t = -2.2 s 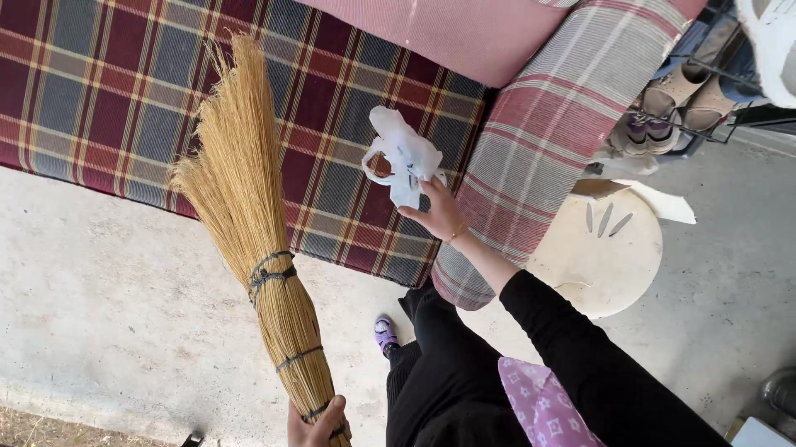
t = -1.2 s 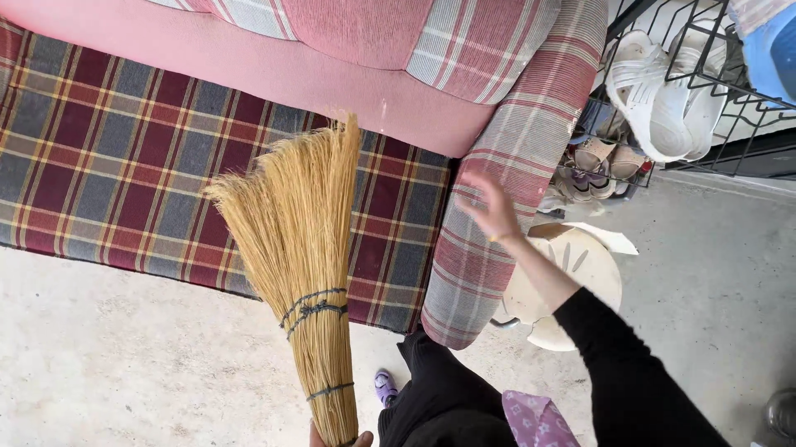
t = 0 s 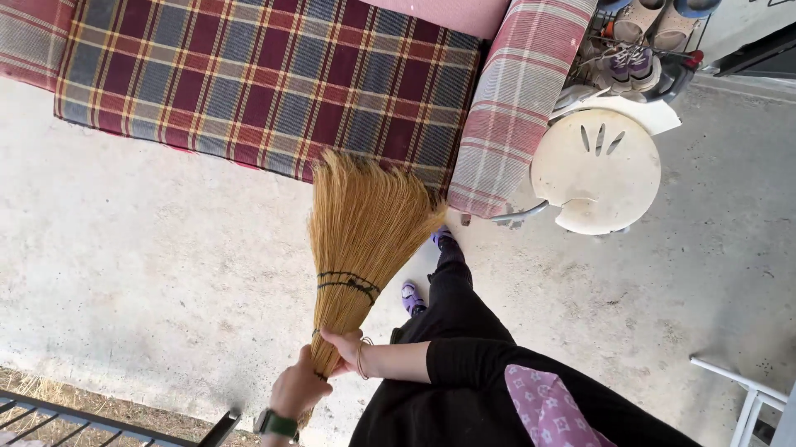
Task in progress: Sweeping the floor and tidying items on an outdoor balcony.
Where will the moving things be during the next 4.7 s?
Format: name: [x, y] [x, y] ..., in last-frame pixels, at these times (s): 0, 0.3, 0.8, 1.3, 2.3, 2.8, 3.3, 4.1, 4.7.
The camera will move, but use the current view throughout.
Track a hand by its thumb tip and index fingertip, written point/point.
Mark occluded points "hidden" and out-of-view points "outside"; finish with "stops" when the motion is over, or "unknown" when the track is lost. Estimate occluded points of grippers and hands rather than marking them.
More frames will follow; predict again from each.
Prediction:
straw hand broom: [354, 258] [335, 256] [392, 211] [294, 322] [259, 345] [276, 310] [349, 139] [144, 90] [279, 75]
left hand: [324, 387]/[311, 356] [342, 402]/[314, 364] [396, 324]/[369, 296] [363, 442]/[311, 425] [351, 375]/[320, 394] [352, 398]/[311, 396] [316, 229]/[307, 196] [181, 174]/[144, 166] [198, 162]/[209, 123]
right hand: [320, 329]/[327, 340] [304, 368]/[345, 324] [372, 275]/[400, 266] [313, 411]/[350, 358] [309, 389]/[324, 329] [307, 393]/[331, 341] [313, 186]/[317, 190] [146, 165]/[187, 152] [209, 126]/[251, 148]

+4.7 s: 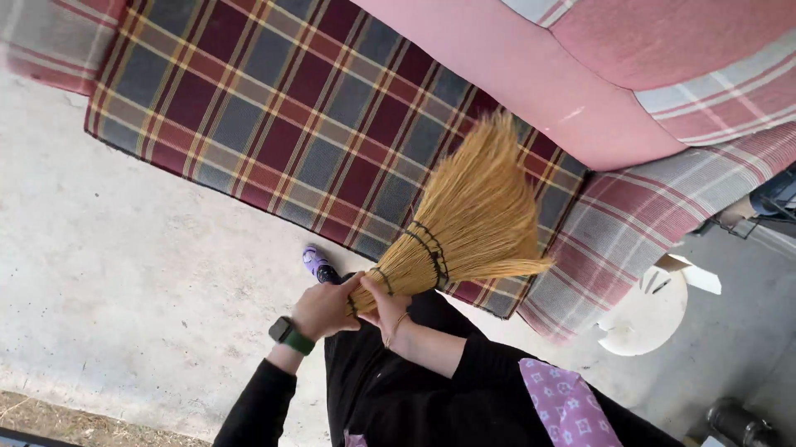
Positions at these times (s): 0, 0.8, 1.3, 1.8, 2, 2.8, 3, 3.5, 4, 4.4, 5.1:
straw hand broom: [448, 236] [221, 146] [288, 165] [119, 15] [117, 68] [109, 125] [108, 90] [20, 351] outside [5, 119] [36, 392]
left hand: [356, 327]/[363, 274] [238, 276]/[198, 242] [211, 253]/[210, 201] [134, 149]/[98, 114] [148, 196]/[112, 175] [136, 278]/[103, 235] [163, 204]/[140, 181] [116, 419]/[99, 425] [59, 273]/outside [116, 235]/[76, 231] [154, 432]/[141, 441]
right hand: [366, 280]/[387, 287] [201, 245]/[224, 230] [227, 206]/[236, 209] [97, 106]/[126, 118] [103, 170]/[136, 166] [114, 237]/[153, 221] [129, 171]/[167, 168] [77, 431]/[124, 363] [12, 258]/[25, 201] [82, 221]/[120, 185] outside/[146, 388]

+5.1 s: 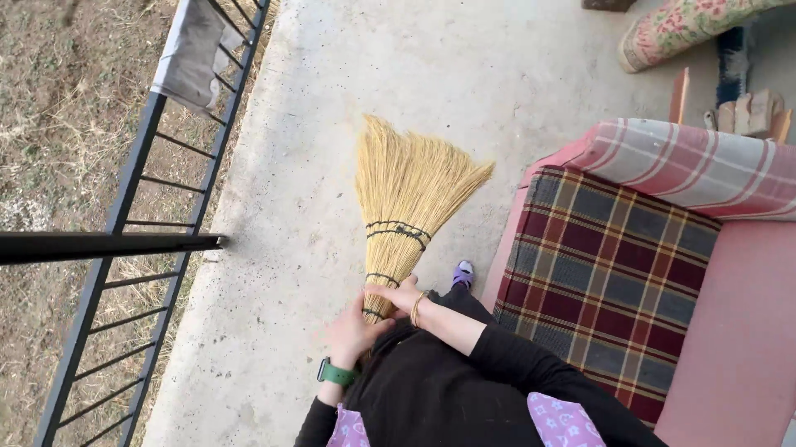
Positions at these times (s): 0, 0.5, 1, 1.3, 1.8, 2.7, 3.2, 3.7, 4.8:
straw hand broom: [403, 214] [379, 202] [319, 311] [334, 425] outside outside [400, 382] [435, 319] [220, 380]
left hand: [389, 321]/[360, 294] [419, 289]/[405, 283] [396, 333]/[404, 341] [393, 425]/[392, 391] outside outside/[306, 432] [377, 331]/[385, 321] [388, 281]/[414, 265] [191, 339]/[229, 343]
right hand: [368, 286]/[392, 278] [391, 264]/[390, 266] [381, 329]/[385, 328] [380, 414]/[391, 413] outside/[388, 442] outside/[336, 431] [383, 351]/[377, 331] [399, 270]/[395, 259] [190, 336]/[199, 329]

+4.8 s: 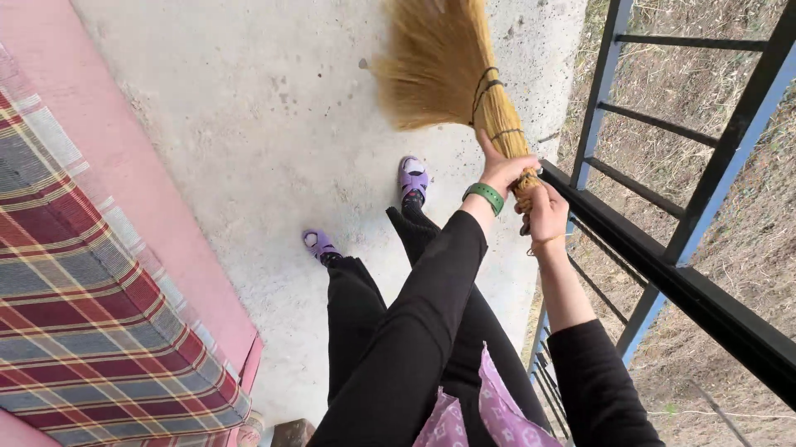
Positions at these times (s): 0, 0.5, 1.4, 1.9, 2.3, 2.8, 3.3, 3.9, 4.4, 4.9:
straw hand broom: [470, 75] outside outside outside outside outside hidden hidden hidden hidden
left hand: [529, 162]/[474, 133] [377, 158]/[364, 136] outside outside outside outside outside unknown
right hand: [528, 186]/[519, 187] [390, 225]/[414, 177] outside outside outside outside outside unknown

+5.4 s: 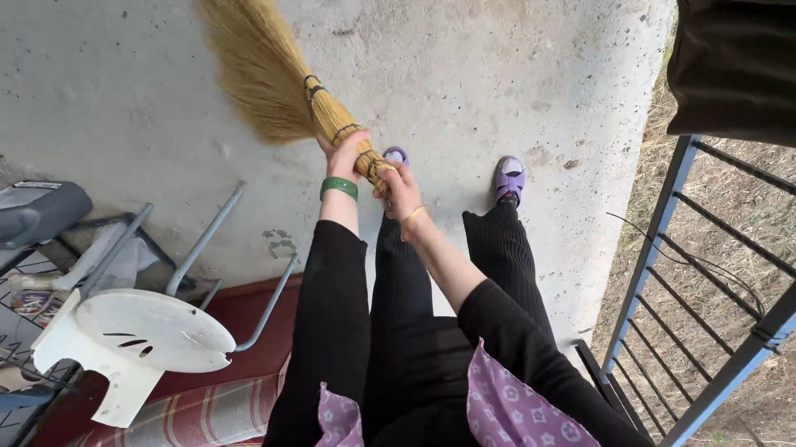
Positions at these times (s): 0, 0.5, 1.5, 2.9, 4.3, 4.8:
straw hand broom: [296, 87] [544, 46] [661, 7] [325, 166] outside outside
left hand: [367, 137]/[319, 128] [518, 193]/[490, 140] [672, 117]/[620, 103] [388, 233]/[357, 217] [12, 270]/[47, 254] outside
right hand: [389, 173]/[385, 164] [476, 268]/[504, 245] [698, 181]/[699, 166] [404, 276]/[409, 265] [71, 358]/[67, 326] outside

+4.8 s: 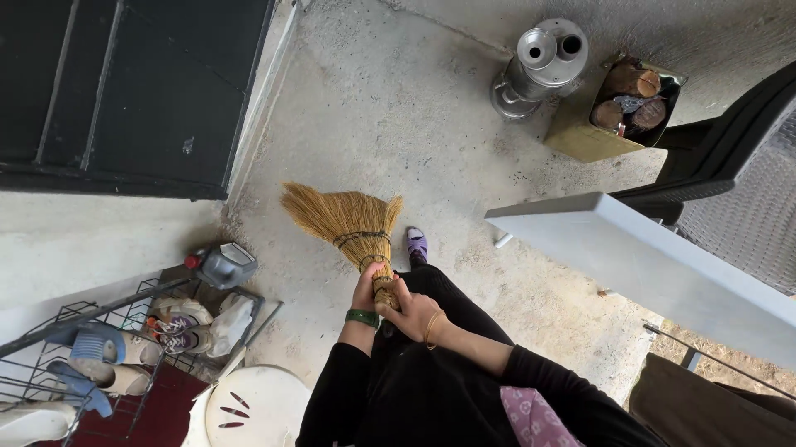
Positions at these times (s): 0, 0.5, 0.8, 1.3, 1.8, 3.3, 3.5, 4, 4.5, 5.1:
straw hand broom: [356, 230] [385, 133] [396, 83] [380, 31] [376, 38] outside outside [403, 6] [450, 55] outside
left hand: [381, 260]/[387, 264] [384, 181]/[389, 189] [385, 132]/[390, 143] [384, 81]/[385, 95] [392, 83]/[387, 93] outside/[420, 11] outside/[430, 12] [384, 52]/[378, 59] unknown
right hand: [380, 307]/[393, 278] [369, 189]/[360, 208] [357, 133]/[357, 137] [358, 92]/[366, 101] [377, 83]/[380, 115] outside outside outside [471, 63]/[475, 101] outside

